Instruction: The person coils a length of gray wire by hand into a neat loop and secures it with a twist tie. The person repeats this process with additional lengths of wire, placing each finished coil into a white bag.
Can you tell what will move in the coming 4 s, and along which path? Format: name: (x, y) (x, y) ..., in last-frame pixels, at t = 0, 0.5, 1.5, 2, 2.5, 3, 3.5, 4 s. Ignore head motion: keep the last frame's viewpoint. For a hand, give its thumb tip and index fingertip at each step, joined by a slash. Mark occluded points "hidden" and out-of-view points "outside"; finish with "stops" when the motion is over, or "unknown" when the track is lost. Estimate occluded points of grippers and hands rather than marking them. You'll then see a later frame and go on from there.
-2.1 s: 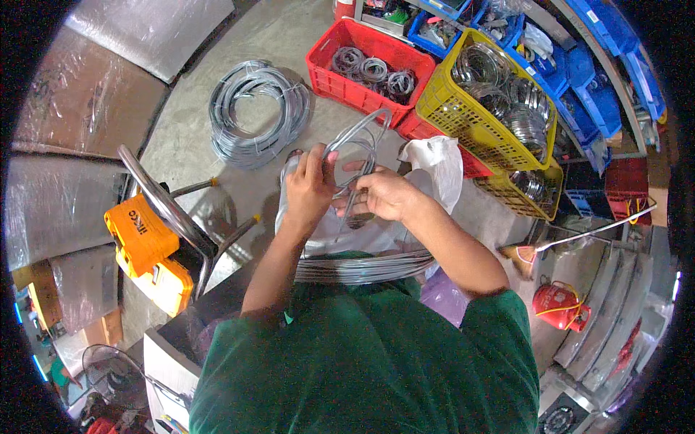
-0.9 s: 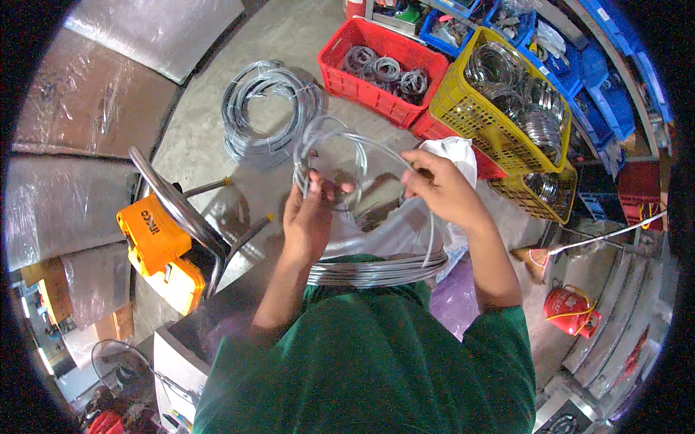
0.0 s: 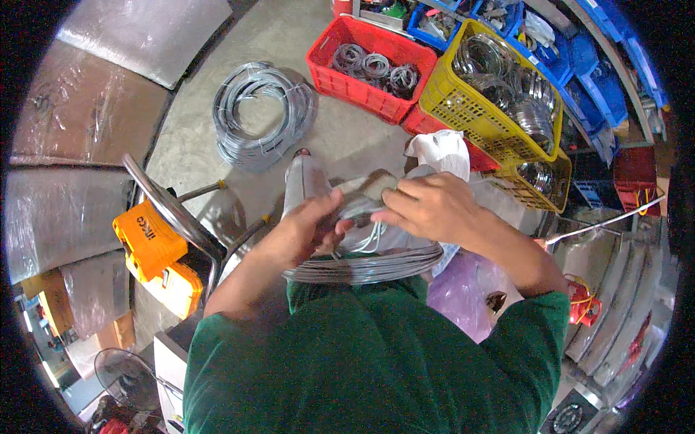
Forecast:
gray wire coil: (358, 217) (360, 212) (345, 184) (318, 162) (340, 179) (345, 169) (347, 172) (336, 171)
left hand: (332, 189)/(344, 220) (326, 182)/(346, 218) (285, 163)/(318, 191) (258, 144)/(273, 175) (281, 153)/(287, 187) (282, 152)/(287, 184) (286, 155)/(296, 189) (280, 150)/(299, 175)
right hand: (379, 226)/(400, 204) (382, 204)/(399, 183) (371, 238)/(368, 226) (363, 244)/(376, 237) (388, 127)/(388, 112) (401, 132)/(378, 146) (396, 134)/(380, 149) (374, 163)/(354, 173)

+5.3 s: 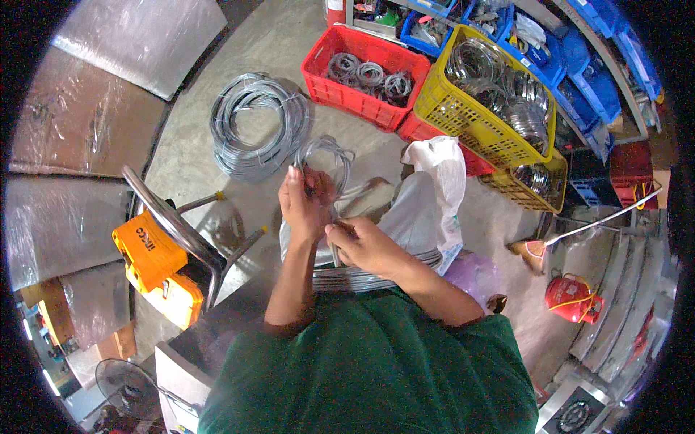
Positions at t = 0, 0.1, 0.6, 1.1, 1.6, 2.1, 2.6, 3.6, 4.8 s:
gray wire coil: (324, 171) (328, 172) (338, 171) (325, 176) (344, 175) (368, 185) (359, 214) (360, 216) (359, 232)
left hand: (286, 168)/(310, 184) (292, 173)/(319, 188) (295, 162)/(323, 172) (330, 177)/(332, 154) (327, 178)/(350, 173) (322, 193)/(352, 179) (310, 179)/(334, 179) (337, 189)/(338, 190) (346, 218)/(337, 210)
right hand: (325, 230)/(335, 249) (326, 226)/(333, 249) (331, 234)/(349, 224) (354, 201)/(364, 198) (338, 217)/(346, 210) (349, 209)/(354, 202) (359, 197)/(367, 193) (358, 198)/(368, 198) (344, 195)/(358, 203)

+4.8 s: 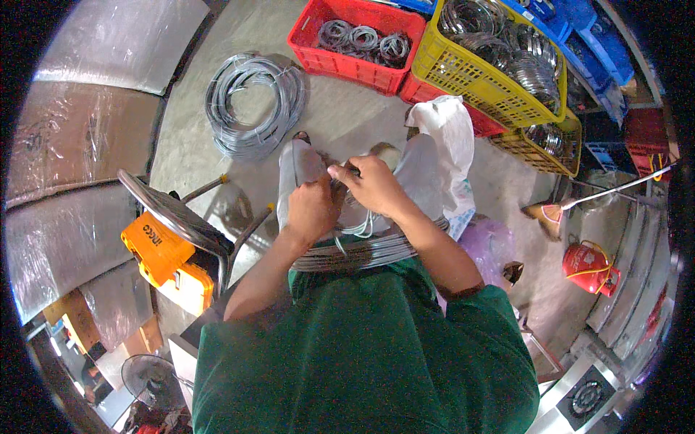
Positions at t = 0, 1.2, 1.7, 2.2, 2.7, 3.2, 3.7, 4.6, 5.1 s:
gray wire coil: (354, 206) (349, 213) (341, 192) (306, 144) (313, 149) (336, 159) (333, 50) hidden hidden
left hand: (340, 192)/(330, 184) (332, 205)/(335, 195) (330, 164)/(335, 167) (260, 146)/(288, 139) (269, 152)/(293, 147) (291, 142)/(317, 144) (299, 190)/(304, 187) (333, 247)/(333, 240) (328, 248)/(327, 236)
right hand: (332, 169)/(351, 176) (346, 179)/(345, 186) (336, 148)/(343, 162) (359, 176)/(347, 172) (361, 153)/(357, 162) (364, 148)/(360, 144) (348, 62)/(357, 65) (381, 242)/(384, 239) (378, 237)/(379, 226)

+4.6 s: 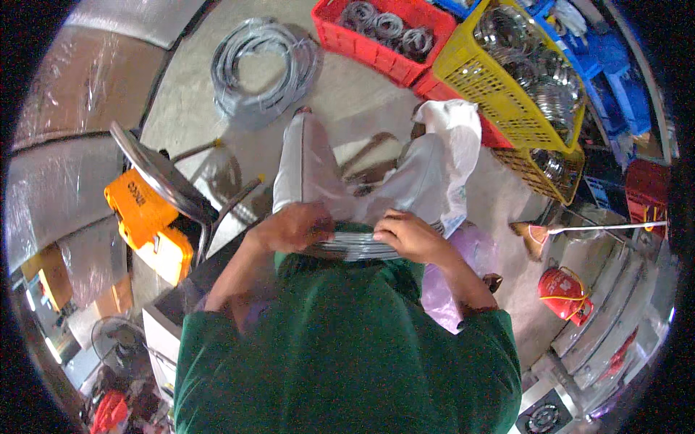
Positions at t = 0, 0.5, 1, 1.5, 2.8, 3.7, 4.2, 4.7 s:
gray wire coil: hidden (354, 226) (211, 75) (305, 138) (309, 140) (322, 144) (329, 149) (332, 174)
left hand: (328, 235)/(328, 227) (325, 236)/(326, 223) (167, 171)/(188, 189) (227, 174)/(229, 171) (275, 133)/(238, 103) (324, 151)/(295, 112) (308, 138)/(301, 127) (324, 191)/(349, 183)

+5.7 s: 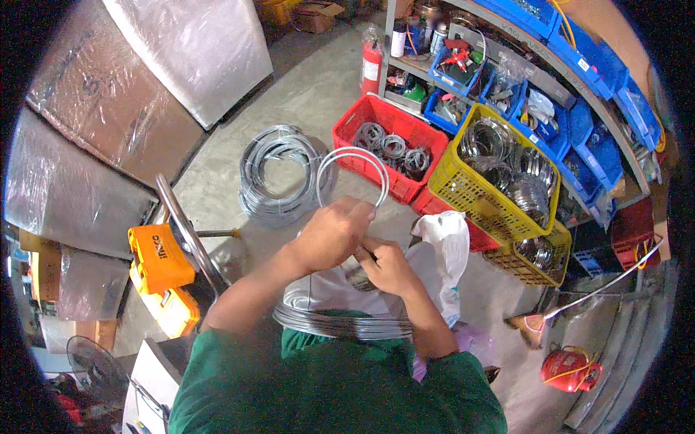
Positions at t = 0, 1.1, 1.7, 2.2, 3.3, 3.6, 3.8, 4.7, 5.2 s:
gray wire coil: (353, 184) (293, 207) (289, 187) (344, 195) (302, 231) (276, 205) (292, 215) (273, 149) (306, 164)
left hand: (363, 226)/(366, 213) (314, 253)/(301, 246) (231, 187)/(245, 229) (357, 241)/(342, 231) (318, 257)/(304, 259) (240, 195)/(228, 224) (234, 209)/(234, 253) (198, 150)/(221, 201) (232, 143)/(245, 198)
right hand: (357, 253)/(355, 247) (360, 236)/(365, 223) (334, 216)/(325, 214) (325, 263)/(321, 252) (320, 263)/(332, 254) (359, 213)/(359, 210) (360, 180)/(354, 178) (362, 225)/(375, 195) (339, 187)/(307, 175)

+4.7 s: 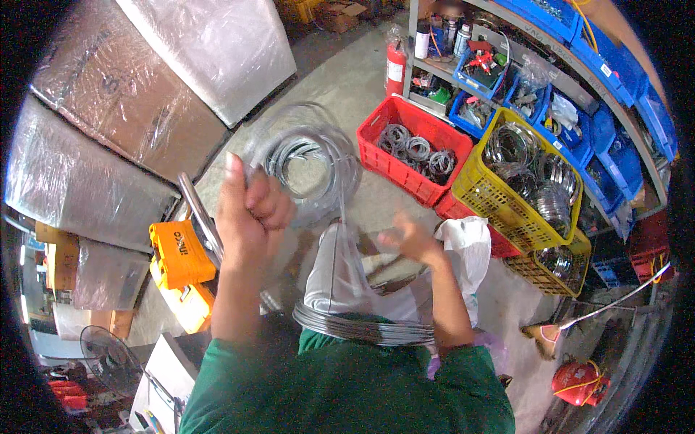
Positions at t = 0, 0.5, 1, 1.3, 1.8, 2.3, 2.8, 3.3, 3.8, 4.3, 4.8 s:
gray wire coil: (299, 157) (332, 172) (351, 198) (360, 200) (361, 234) (353, 251) (366, 282) (362, 289) (351, 273) (372, 252) (366, 263)
left hand: (222, 158)/(245, 208) (257, 151)/(270, 206) (285, 175)/(299, 224) (303, 190)/(318, 237) (308, 216)/(304, 257) (315, 239)/(308, 277) (347, 269)/(325, 301) (360, 269)/(352, 293) (326, 227)/(331, 250) (353, 274)/(343, 295) (332, 243)/(341, 278)
right hand: (385, 231)/(399, 201) (365, 196)/(332, 181) (408, 191)/(369, 202) (409, 183)/(389, 213) (421, 179)/(417, 181) (425, 189)/(432, 183) (372, 294)/(373, 279) (369, 270)/(369, 264) (384, 313)/(389, 301) (381, 246)/(372, 220) (359, 257)/(359, 247)

